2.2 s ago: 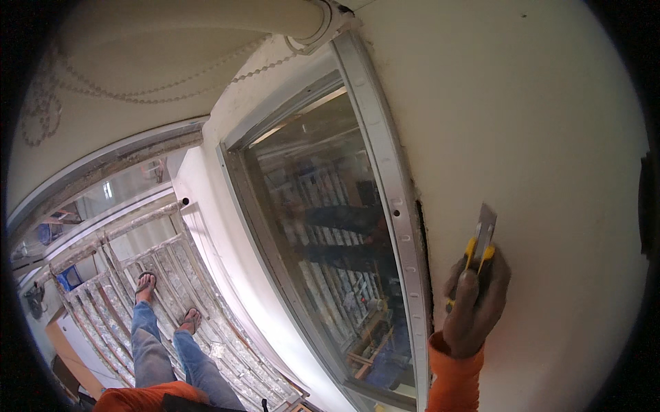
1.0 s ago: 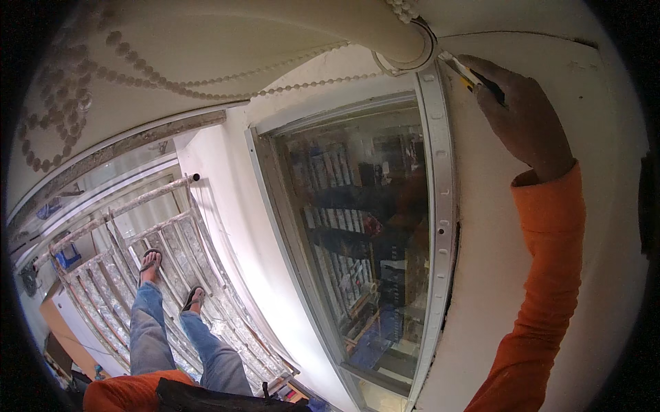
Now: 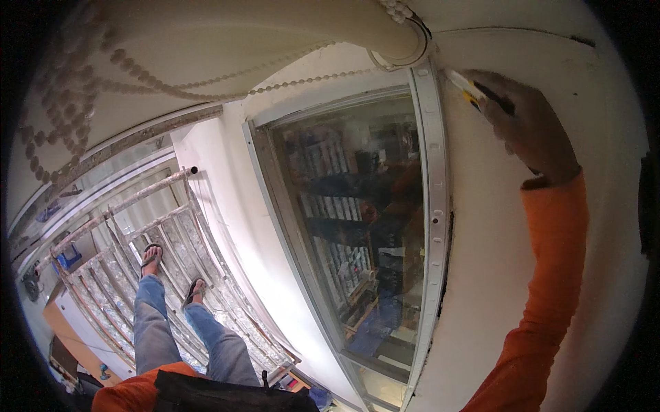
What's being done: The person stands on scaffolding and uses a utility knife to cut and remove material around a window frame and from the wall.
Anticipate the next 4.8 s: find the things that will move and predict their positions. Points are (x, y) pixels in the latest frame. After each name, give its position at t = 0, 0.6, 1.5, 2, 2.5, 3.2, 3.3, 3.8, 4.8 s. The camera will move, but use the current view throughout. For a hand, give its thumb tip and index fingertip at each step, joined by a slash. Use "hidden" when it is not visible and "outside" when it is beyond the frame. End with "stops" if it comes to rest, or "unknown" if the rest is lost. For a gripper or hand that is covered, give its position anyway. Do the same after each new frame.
yellow and black utility knife: (493, 101) (498, 211) (263, 394) (246, 356) (213, 306) (247, 314) (266, 320) (313, 327) (330, 346)
left hand: (223, 382)/(215, 378) (199, 340)/(199, 340) (165, 329)/(161, 327) (192, 286)/(188, 283) (290, 297)/(297, 301) (325, 329)/(334, 332) (326, 334)/(334, 334) (331, 335)/(344, 333) (331, 334)/(343, 332)
right hand: (487, 103)/(469, 75) (498, 218)/(491, 188) (256, 387)/(256, 392) (242, 355)/(241, 356) (222, 304)/(221, 304) (250, 315)/(247, 312) (269, 321)/(268, 317) (314, 330)/(316, 327) (331, 351)/(336, 351)

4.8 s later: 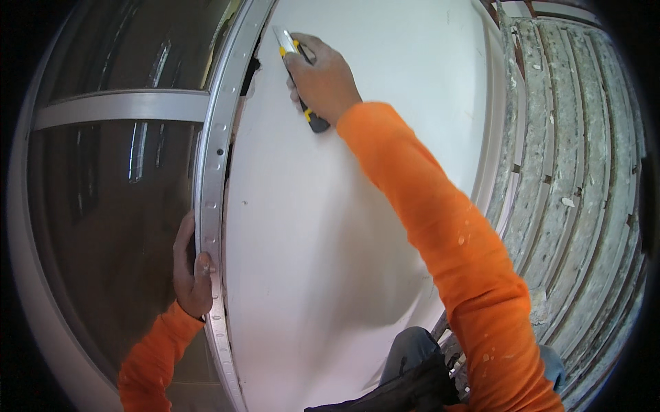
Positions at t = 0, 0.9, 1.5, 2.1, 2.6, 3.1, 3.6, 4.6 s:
yellow and black utility knife: (300, 74) (316, 50) (319, 51) (318, 58) (311, 61) (295, 126) (292, 118) (287, 163)
right hand: (296, 59)/(293, 44) (304, 30)/(300, 20) (307, 26)/(303, 20) (304, 40)/(301, 30) (300, 50)/(300, 40) (285, 126)/(284, 106) (282, 108)/(281, 83) (280, 141)/(280, 120)

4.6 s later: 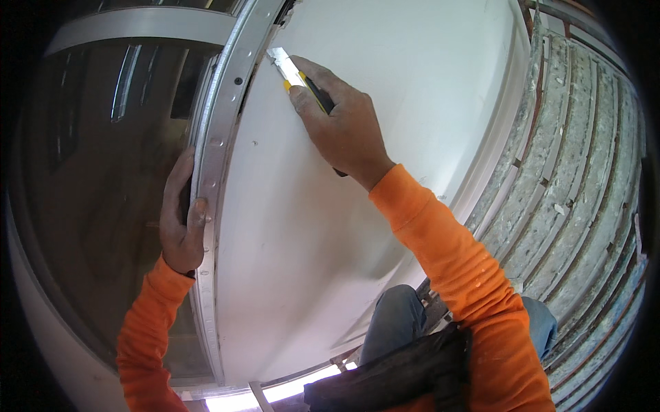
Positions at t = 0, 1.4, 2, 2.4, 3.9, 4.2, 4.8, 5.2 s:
yellow and black utility knife: (310, 103) (252, 337) (252, 373) (260, 345) (246, 379) (240, 381) (243, 383) (253, 383)
right hand: (309, 77)/(309, 56) (246, 334)/(238, 313) (249, 374)/(239, 361) (253, 348)/(253, 339) (308, 350)/(308, 344) (305, 349)/(306, 345) (315, 337)/(316, 334) (321, 334)/(323, 330)

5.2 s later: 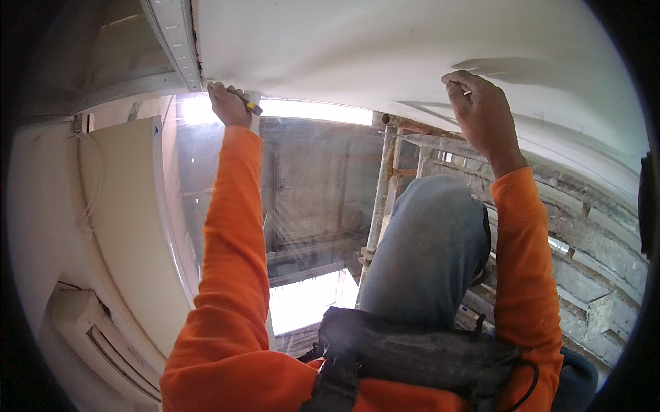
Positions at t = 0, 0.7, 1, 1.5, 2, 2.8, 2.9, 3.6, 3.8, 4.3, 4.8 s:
yellow and black utility knife: (236, 98) (235, 95) (216, 100) (243, 92) (223, 86) (278, 66) (266, 76) (285, 56) (247, 53) (478, 18) outside
left hand: (223, 88)/(226, 87) (222, 85)/(225, 87) (207, 89)/(213, 89) (227, 81)/(230, 83) (218, 80)/(222, 79) (242, 45)/(246, 39) (234, 63)/(240, 62) (243, 16)/(242, 10) (219, 33)/(221, 30) outside outside
right hand: (452, 83)/(450, 78) (475, 77)/(469, 76) (468, 83)/(463, 81) (473, 82)/(467, 79) (477, 81)/(472, 79) (475, 82)/(472, 80) (474, 82)/(468, 80) (474, 83)/(470, 84) (480, 80)/(473, 79) (486, 84)/(479, 84) (486, 84)/(482, 80)

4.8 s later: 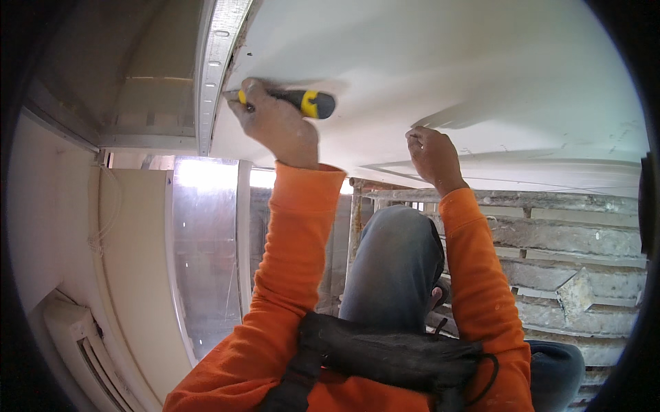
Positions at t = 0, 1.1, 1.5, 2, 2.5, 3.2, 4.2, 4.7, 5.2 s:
yellow and black utility knife: (280, 101) (428, 97) (467, 95) hidden hidden hidden hidden hidden hidden
left hand: (259, 83)/(253, 77) (249, 66)/(251, 68) (410, 86)/(409, 58) unknown
right hand: (414, 137)/(415, 135) (443, 92)/(430, 119) (483, 95)/(454, 108) unknown

